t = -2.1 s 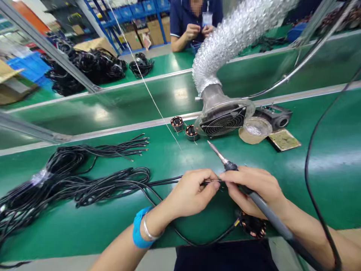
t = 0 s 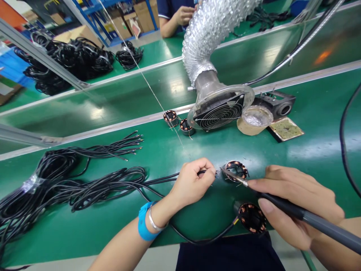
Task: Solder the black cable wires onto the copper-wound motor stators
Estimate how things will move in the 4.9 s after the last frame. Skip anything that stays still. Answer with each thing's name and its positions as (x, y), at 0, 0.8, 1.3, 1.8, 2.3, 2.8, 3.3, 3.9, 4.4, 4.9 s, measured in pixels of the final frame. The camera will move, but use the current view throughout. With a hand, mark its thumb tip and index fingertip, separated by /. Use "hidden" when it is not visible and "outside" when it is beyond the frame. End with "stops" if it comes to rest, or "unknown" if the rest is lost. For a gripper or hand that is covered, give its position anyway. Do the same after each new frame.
soldering iron: (302, 215) (297, 203) (256, 195) (258, 186) (259, 183) (311, 194) (305, 205) (323, 222) (300, 196) (260, 196)
copper-wound motor stator: (236, 172) (236, 172) (227, 180) (232, 176) (234, 171) (235, 171) (235, 171) (235, 171) (235, 171) (230, 170)
left hand: (210, 173)/(212, 178) (212, 173)/(213, 178) (219, 176)/(215, 184) (224, 172)/(213, 179) (218, 169)/(212, 176) (217, 170)/(212, 178) (217, 171)/(214, 179) (218, 170)/(214, 178) (219, 171)/(214, 179) (219, 174)/(216, 183)
right hand: (265, 193)/(251, 189) (261, 181)/(270, 165) (231, 174)/(219, 174) (232, 174)/(226, 168) (233, 169)/(226, 162) (271, 183)/(261, 178) (268, 193)/(255, 188) (278, 199)/(266, 192) (263, 175)/(274, 157) (232, 176)/(225, 177)

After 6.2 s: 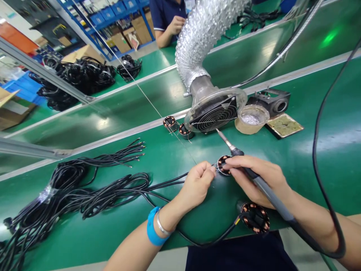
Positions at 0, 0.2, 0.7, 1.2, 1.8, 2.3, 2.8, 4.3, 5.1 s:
soldering iron: (256, 179) (287, 186) (297, 199) (290, 215) (302, 214) (278, 153) (279, 193) (291, 219) (301, 220)
right hand: (233, 171)/(226, 163) (256, 175)/(245, 160) (262, 190)/(246, 183) (259, 198)/(243, 195) (266, 198)/(249, 189) (260, 145)/(254, 139) (251, 180)/(236, 167) (256, 200)/(241, 193) (261, 199)/(248, 192)

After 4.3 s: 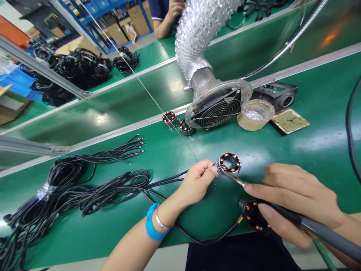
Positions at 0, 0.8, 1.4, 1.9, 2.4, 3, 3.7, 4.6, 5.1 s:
soldering iron: (299, 219) (309, 221) (278, 150) (258, 176) (250, 178) (249, 179) (253, 181) (249, 181) (247, 181)
right hand: (261, 199)/(244, 191) (266, 198)/(252, 191) (260, 141)/(256, 126) (231, 171)/(232, 166) (231, 167)/(226, 168) (228, 170)/(221, 165) (229, 171)/(224, 166) unknown

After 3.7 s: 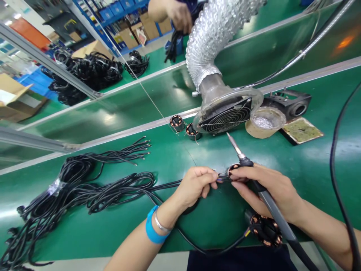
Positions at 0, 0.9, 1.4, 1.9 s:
left hand: (223, 174)/(220, 181) (226, 176)/(226, 182) (230, 178)/(220, 182) (230, 179)/(221, 183)

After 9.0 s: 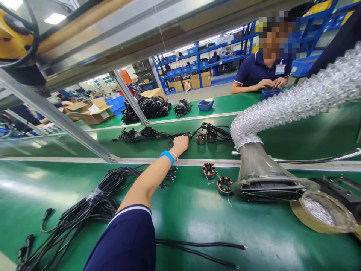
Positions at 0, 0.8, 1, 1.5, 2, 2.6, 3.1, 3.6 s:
bundle of black cables: (172, 138) (169, 163) stops
copper-wound motor stator: (209, 170) (207, 192) (210, 199) (229, 220) (234, 230) (240, 214) stops
copper-wound motor stator: (225, 185) (221, 187) (228, 194) (260, 207) outside outside outside outside
left hand: (195, 144)/(193, 140) (222, 197)/(216, 194) (224, 212)/(223, 199) (262, 234)/(252, 218) (256, 247)/(260, 236) (275, 266)/outside outside outside

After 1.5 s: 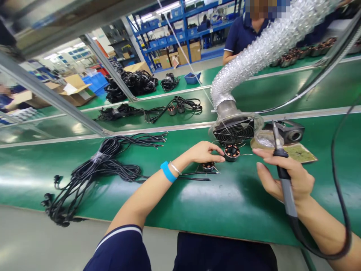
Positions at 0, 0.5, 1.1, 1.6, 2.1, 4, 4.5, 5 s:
soldering iron: (285, 181) (284, 183) (265, 199) (265, 199) (266, 198) hidden hidden (251, 193)
copper-wound motor stator: (208, 163) (210, 166) (216, 157) stops
copper-wound motor stator: (231, 153) (249, 186) (244, 191) (241, 194) (242, 191) hidden hidden (228, 184)
left hand: (226, 160)/(223, 156) (221, 165)/(225, 161) (231, 172)/(226, 182) (237, 187)/(226, 191) (232, 203)/(225, 199) (210, 209)/(203, 204) (216, 184)/(213, 179) (227, 176)/(226, 186)
right hand: (256, 164)/(263, 160) (254, 171)/(267, 163) (242, 200)/(246, 180) (242, 199)/(247, 185) (242, 196)/(248, 181) unknown

